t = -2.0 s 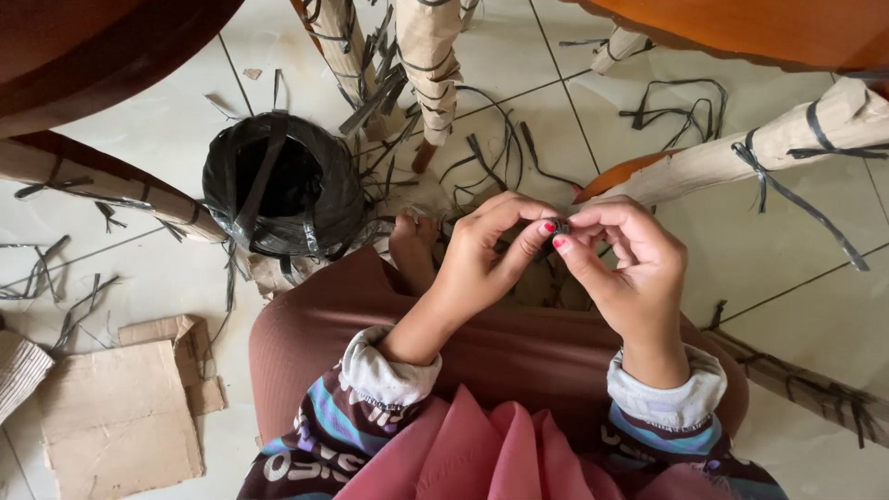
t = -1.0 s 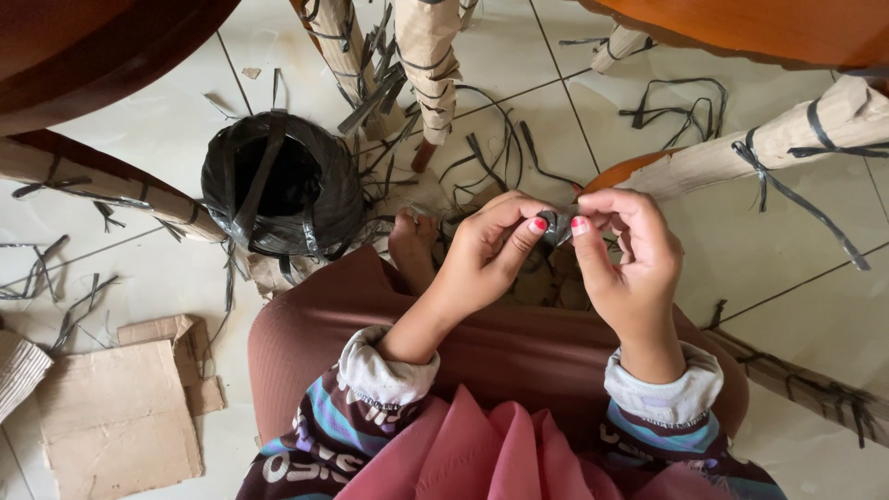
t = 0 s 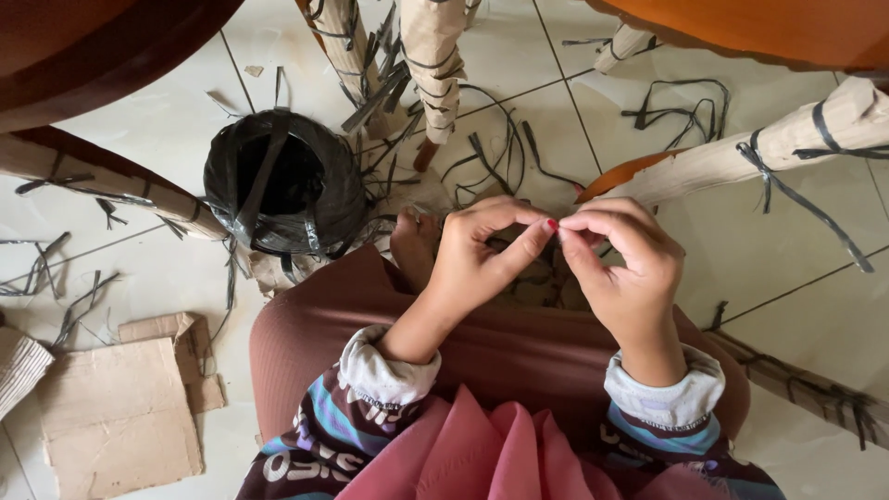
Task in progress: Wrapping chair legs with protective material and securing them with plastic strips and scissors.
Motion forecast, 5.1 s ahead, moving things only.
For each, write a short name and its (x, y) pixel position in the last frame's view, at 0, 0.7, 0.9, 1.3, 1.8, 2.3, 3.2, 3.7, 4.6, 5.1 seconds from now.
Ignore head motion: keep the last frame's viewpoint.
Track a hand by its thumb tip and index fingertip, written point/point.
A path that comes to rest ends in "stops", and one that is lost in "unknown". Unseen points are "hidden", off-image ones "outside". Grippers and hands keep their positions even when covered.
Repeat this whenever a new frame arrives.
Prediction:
black plastic strip: (556, 228) (546, 226) (528, 215) (558, 222) (534, 205) (504, 210) (515, 207) (530, 202) (557, 216) (559, 217)
left hand: (550, 228)/(550, 228) (493, 177)/(514, 189) (450, 158)/(472, 165) (553, 259)/(539, 222) (515, 229)/(530, 236) (469, 221)/(484, 225) (503, 226)/(502, 163) (511, 244)/(528, 159) (541, 220)/(564, 186) (549, 222)/(549, 212)
right hand: (561, 217)/(563, 221) (614, 201)/(621, 196) (561, 235)/(572, 206) (628, 197)/(614, 200) (613, 210)/(606, 191) (604, 184)/(583, 178) (542, 231)/(559, 194) (526, 232)/(536, 197) (550, 219)/(571, 216) (555, 220)/(580, 224)

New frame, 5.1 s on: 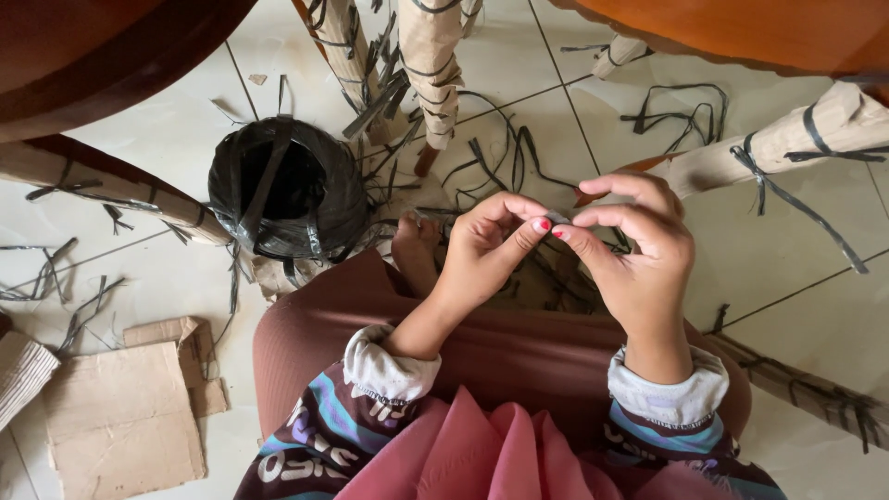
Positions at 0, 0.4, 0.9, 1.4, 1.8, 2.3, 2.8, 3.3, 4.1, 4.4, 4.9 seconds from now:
black plastic strip: (557, 219) (554, 228) (551, 235) (553, 237) (553, 238) (553, 242) (554, 232) (551, 236) (542, 220) (538, 221) (533, 225)
left hand: (548, 225)/(547, 214) (546, 221)/(547, 213) (550, 225)/(551, 219) (553, 234)/(554, 224) (551, 240)/(556, 229) (547, 234)/(547, 226) (539, 222)/(542, 220) (539, 215)/(534, 198) (553, 231)/(531, 201) (553, 235)/(535, 194) (548, 230)/(529, 183)
right hand: (552, 223)/(577, 226) (550, 234)/(568, 237) (545, 243)/(565, 235) (543, 245)/(564, 237) (550, 247)/(565, 240) (566, 232)/(563, 238) (576, 222)/(577, 224) (573, 224)/(576, 226) (555, 229)/(565, 222) (559, 227)/(564, 226) (557, 229)/(558, 228)

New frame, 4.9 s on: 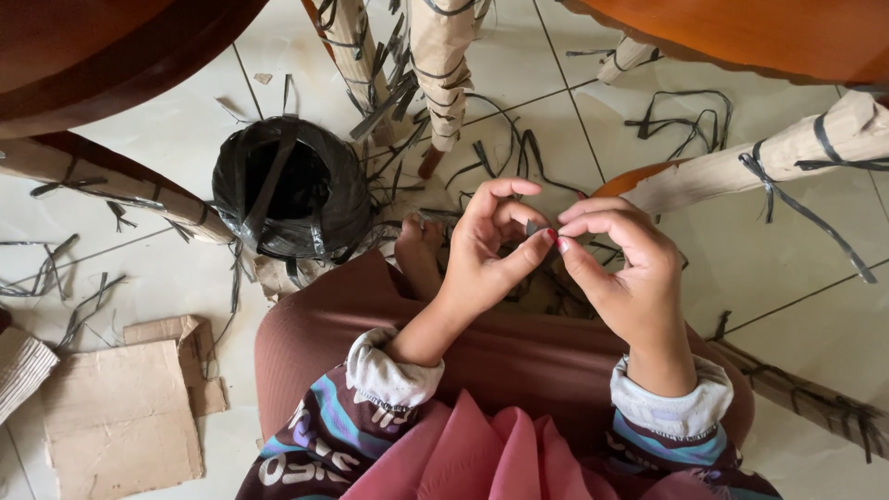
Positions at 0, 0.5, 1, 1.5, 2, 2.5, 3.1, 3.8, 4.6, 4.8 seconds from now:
black plastic strip: (538, 231) (546, 227) (504, 218) (570, 259) (397, 184) (516, 248) (507, 242) (540, 227) stops
left hand: (553, 235)/(534, 188) (521, 199)/(508, 173) (456, 171)/(453, 147) (531, 307)/(505, 321) (320, 187)/(342, 208) (519, 229)/(543, 257) (488, 236)/(519, 165) (543, 246)/(538, 206) (538, 239)/(540, 235) (535, 237)/(534, 235)
right hand: (562, 234)/(563, 234) (599, 226)/(596, 230) (562, 229)/(572, 222) (661, 175)/(643, 206) (548, 243)/(560, 252) (549, 194)/(542, 181) (501, 257)/(519, 237) (549, 228)/(553, 223) stops

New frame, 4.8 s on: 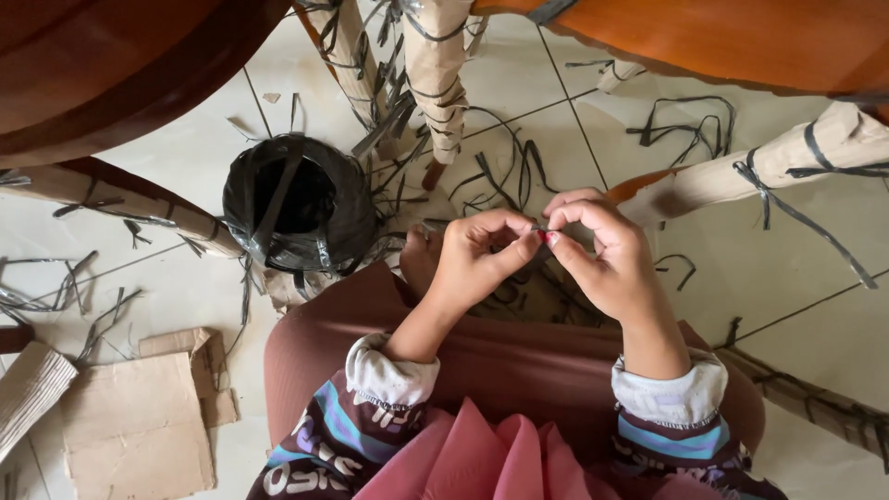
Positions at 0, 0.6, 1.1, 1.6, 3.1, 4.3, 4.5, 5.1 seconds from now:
black plastic strip: (542, 232) (530, 220) (514, 219) (559, 240) (545, 253) (637, 199) (634, 187) (624, 148)
left hand: (535, 240)/(535, 238) (501, 193)/(510, 201) (453, 175)/(467, 178) (552, 274)/(545, 277) (539, 256)/(545, 280) (622, 209)/(593, 176) (602, 182)/(601, 190) (619, 167)/(613, 167)
right hand: (550, 230)/(552, 231) (583, 224)/(579, 235) (552, 256)/(565, 215) (638, 185)/(621, 215) (553, 267)/(541, 228) (649, 179)/(650, 178) (656, 174)/(657, 176) (671, 172)/(667, 177)

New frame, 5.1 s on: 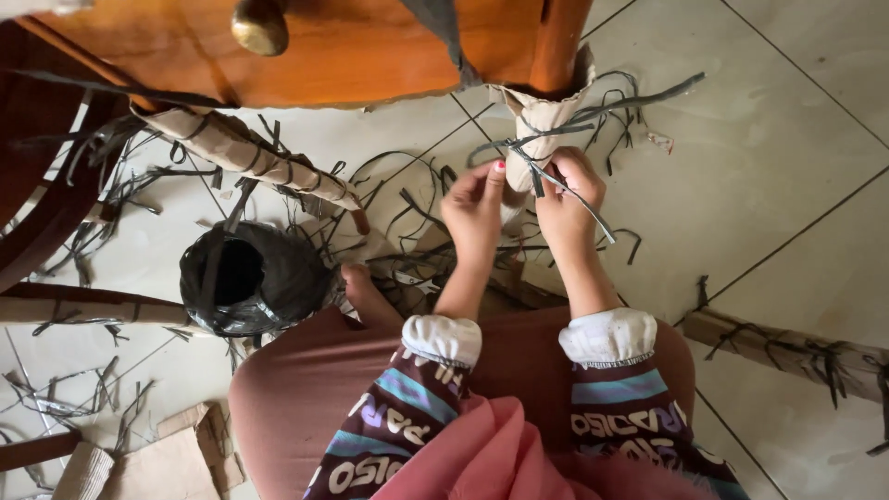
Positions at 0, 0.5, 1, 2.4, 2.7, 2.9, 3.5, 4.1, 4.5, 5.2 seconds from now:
black plastic strip: (486, 150) (478, 146) hidden (486, 197) (489, 200) (494, 207) (534, 213) (531, 217) (541, 206) (512, 215)
left hand: (501, 166)/(500, 166) (534, 183)/(502, 154) (537, 186)/(512, 153) (530, 195)/(541, 194) (535, 204)/(542, 196) (534, 212)/(541, 205) (525, 206)/(539, 189) (523, 216)/(537, 200) (518, 216)/(532, 190) (507, 214)/(521, 205)
right hand: (543, 156)/(538, 163) (554, 161)/(547, 150) (535, 180)/(540, 164) (544, 185)/(548, 181) (547, 175)/(542, 174) (542, 164)/(536, 165) (547, 221)/(544, 216) (522, 239)/(541, 203) (556, 205)/(562, 203) (525, 187)/(536, 182)

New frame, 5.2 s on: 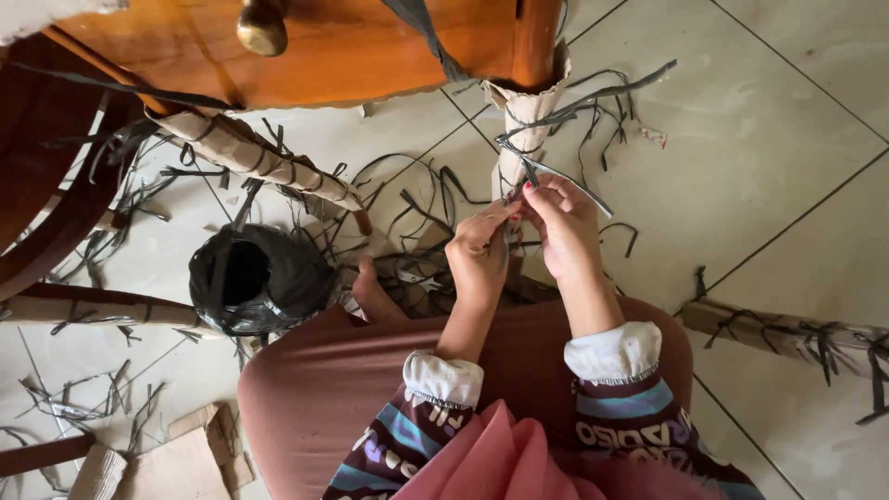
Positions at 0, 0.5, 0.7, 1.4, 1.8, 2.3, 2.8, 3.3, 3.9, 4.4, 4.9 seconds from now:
black plastic strip: (511, 215) (504, 230) (503, 234) (506, 242) (505, 244) (518, 225) (522, 221) (500, 201) (493, 182) (529, 175) (533, 201)
left hand: (506, 214)/(520, 205) (524, 225)/(525, 218) (529, 225)/(528, 219) (530, 227)/(530, 224) (531, 227)/(532, 223) (527, 225)/(526, 222) (516, 214)/(515, 211) (469, 166)/(491, 189) (454, 160)/(471, 178) (514, 172)/(507, 181) (516, 185)/(520, 188)
right hand: (523, 188)/(535, 183) (525, 198)/(544, 188) (529, 192)/(538, 182) (533, 198)/(538, 191) (532, 210)/(532, 188) (546, 203)/(540, 197) (562, 244)/(548, 241) (524, 247)/(522, 261) (555, 164)/(540, 173) (577, 169)/(560, 181) (562, 227)/(560, 244)

